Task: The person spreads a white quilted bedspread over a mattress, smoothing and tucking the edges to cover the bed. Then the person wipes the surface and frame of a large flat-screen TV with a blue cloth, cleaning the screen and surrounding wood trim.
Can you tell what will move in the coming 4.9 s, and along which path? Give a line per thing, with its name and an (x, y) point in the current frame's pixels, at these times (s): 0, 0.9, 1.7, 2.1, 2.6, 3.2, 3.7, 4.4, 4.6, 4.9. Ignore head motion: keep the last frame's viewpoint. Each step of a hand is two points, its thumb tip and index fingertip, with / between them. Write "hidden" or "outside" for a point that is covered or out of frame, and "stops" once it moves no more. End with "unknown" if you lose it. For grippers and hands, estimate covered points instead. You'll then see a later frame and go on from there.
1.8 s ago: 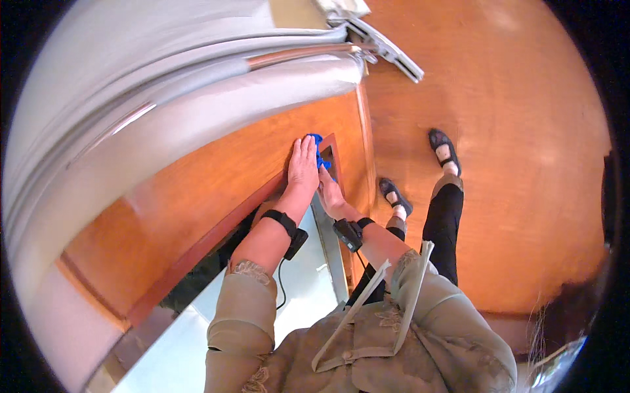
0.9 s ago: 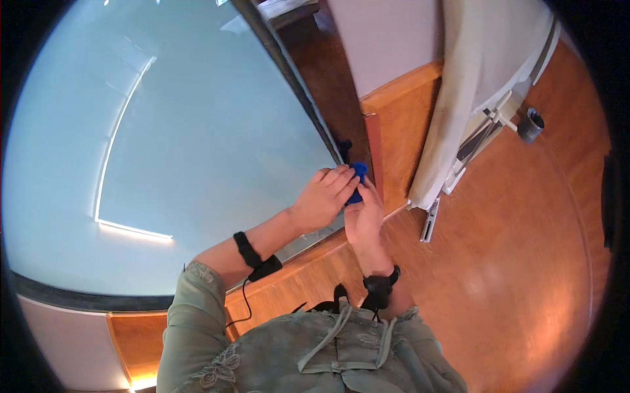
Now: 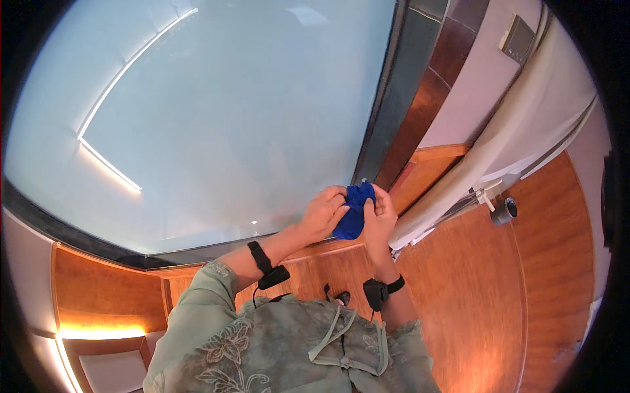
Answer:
blue cleaning cloth: (355, 208) (287, 213) (306, 171) (318, 96) (253, 152) (256, 180) (265, 163) (282, 170) (286, 157) (315, 135)
left hand: (347, 209)/(344, 205) (244, 218)/(242, 215) (273, 188)/(287, 168) (305, 124)/(295, 88) (248, 182)/(231, 158) (253, 206)/(244, 184) (252, 187)/(249, 162) (267, 191)/(269, 168) (269, 183)/(273, 156) (291, 157)/(302, 131)
right hand: (368, 200)/(371, 185) (306, 201)/(314, 191) (311, 171)/(320, 147) (319, 110)/(332, 77) (263, 174)/(246, 158) (272, 188)/(260, 182) (277, 177)/(268, 170) (294, 181)/(286, 176) (300, 167)/(291, 158) (322, 146)/(320, 127)

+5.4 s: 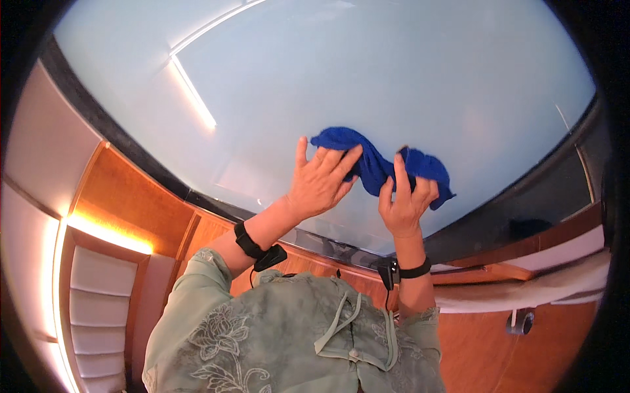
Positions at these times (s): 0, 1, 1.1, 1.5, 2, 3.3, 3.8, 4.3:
blue cleaning cloth: (379, 169) (317, 187) (316, 187) (297, 157) (269, 131) (222, 128) (244, 159) (263, 170)
left hand: (350, 184)/(354, 152) (298, 197)/(305, 180) (292, 199)/(299, 181) (285, 172)/(282, 150) (264, 154)/(252, 128) (228, 148)/(207, 128) (240, 175)/(230, 153) (251, 184)/(248, 166)
right hand: (393, 182)/(393, 164) (325, 204)/(320, 194) (327, 202)/(320, 191) (303, 177)/(294, 164) (279, 154)/(266, 139) (230, 149)/(220, 136) (254, 172)/(246, 163) (269, 184)/(261, 174)

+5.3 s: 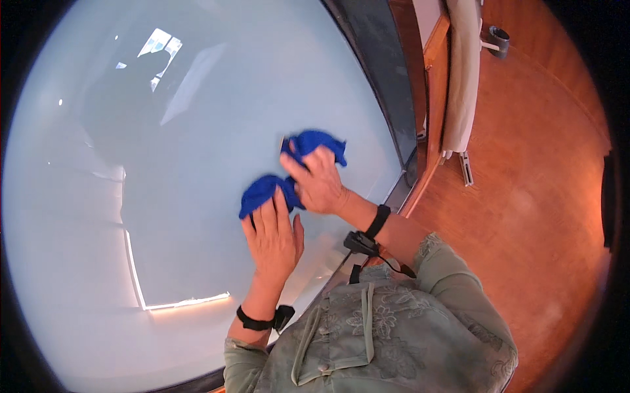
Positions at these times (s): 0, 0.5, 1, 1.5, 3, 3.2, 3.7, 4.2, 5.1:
blue cleaning cloth: (291, 178) (343, 187) (360, 163) (351, 144) (312, 223) (313, 219) (304, 239) (362, 184) (323, 226)
left hand: (297, 220)/(276, 191) (323, 222)/(330, 194) (340, 193)/(349, 168) (332, 190)/(339, 154) (297, 260)/(294, 238) (299, 258)/(297, 238) (297, 272)/(290, 254) (353, 215)/(352, 197) (324, 239)/(310, 239)
right hand: (299, 186)/(285, 160) (350, 184)/(367, 160) (354, 170)/(371, 149) (346, 155)/(365, 129) (314, 232)/(320, 203) (315, 230)/(322, 201) (309, 248)/(309, 222) (365, 185)/(376, 163) (322, 224)/(325, 216)

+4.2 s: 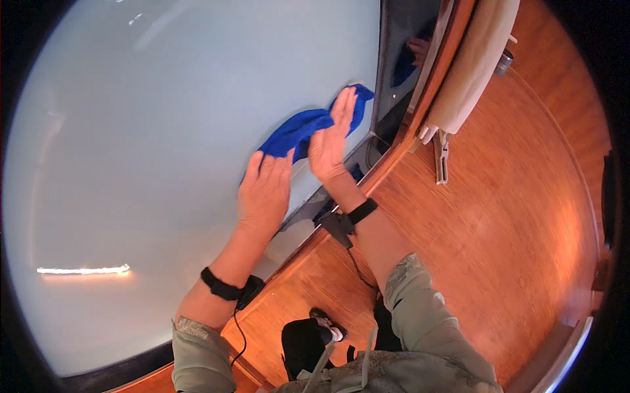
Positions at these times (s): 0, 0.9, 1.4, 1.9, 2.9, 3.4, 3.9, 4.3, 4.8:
blue cleaning cloth: (311, 124) (225, 188) (329, 139) (336, 148) (302, 186) (352, 148) (356, 162) (353, 155) (282, 242)
left hand: (287, 181)/(289, 144) (228, 217)/(200, 212) (315, 174)/(316, 149) (318, 177)/(325, 156) (286, 216)/(280, 199) (338, 170)/(340, 153) (346, 192)/(347, 179) (363, 183)/(356, 162) (282, 258)/(277, 243)
right hand: (317, 129)/(345, 92) (224, 186)/(223, 159) (334, 130)/(359, 107) (334, 140)/(358, 124) (306, 175)/(327, 152) (359, 146)/(369, 126) (364, 140)/(374, 128) (361, 145)/(372, 129) (286, 241)/(287, 219)

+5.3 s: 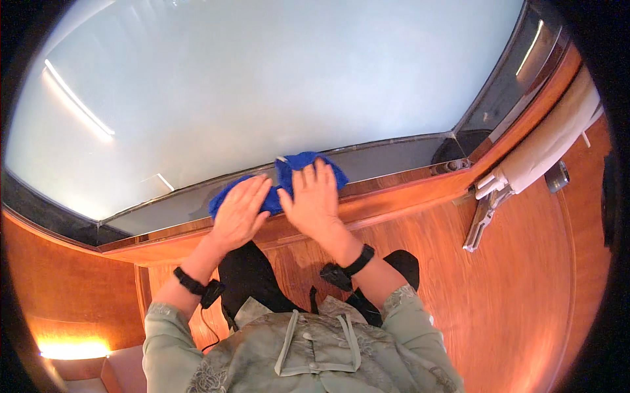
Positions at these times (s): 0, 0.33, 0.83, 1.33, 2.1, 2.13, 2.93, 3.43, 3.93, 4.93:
blue cleaning cloth: (279, 185) (381, 163) (342, 170) (433, 154) (408, 174) (419, 174) (350, 199) (408, 185) (318, 220) (339, 196)
left hand: (265, 215)/(269, 181) (361, 194)/(380, 164) (308, 209)/(329, 180) (406, 174)/(429, 153) (384, 186)/(412, 174) (393, 183)/(419, 171) (339, 212)/(360, 204) (390, 199)/(410, 193) (295, 232)/(316, 225) (294, 225)/(319, 210)
right hand: (283, 190)/(300, 169) (394, 160)/(407, 147) (343, 180)/(358, 163) (440, 154)/(459, 156) (395, 172)/(404, 175) (406, 171)/(414, 174) (349, 208)/(354, 206) (413, 191)/(415, 194) (326, 220)/(329, 225) (348, 189)/(377, 182)

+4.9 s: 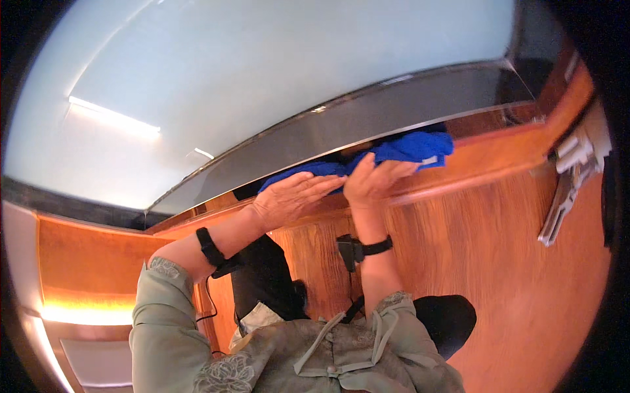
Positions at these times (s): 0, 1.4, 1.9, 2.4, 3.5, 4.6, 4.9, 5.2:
blue cleaning cloth: (360, 161) (233, 173) (294, 151) (288, 153) (215, 193) (387, 190) (315, 212) (268, 205)
left hand: (310, 197)/(338, 179) (230, 197)/(222, 166) (291, 183)/(282, 146) (284, 188)/(280, 143) (228, 207)/(212, 191) (344, 207)/(367, 203) (291, 223)/(305, 217) (253, 230)/(255, 216)
right hand: (370, 151)/(409, 139) (242, 197)/(236, 165) (321, 170)/(304, 138) (315, 169)/(290, 134) (219, 198)/(195, 190) (398, 204)/(388, 196) (331, 217)/(320, 210) (273, 212)/(267, 204)

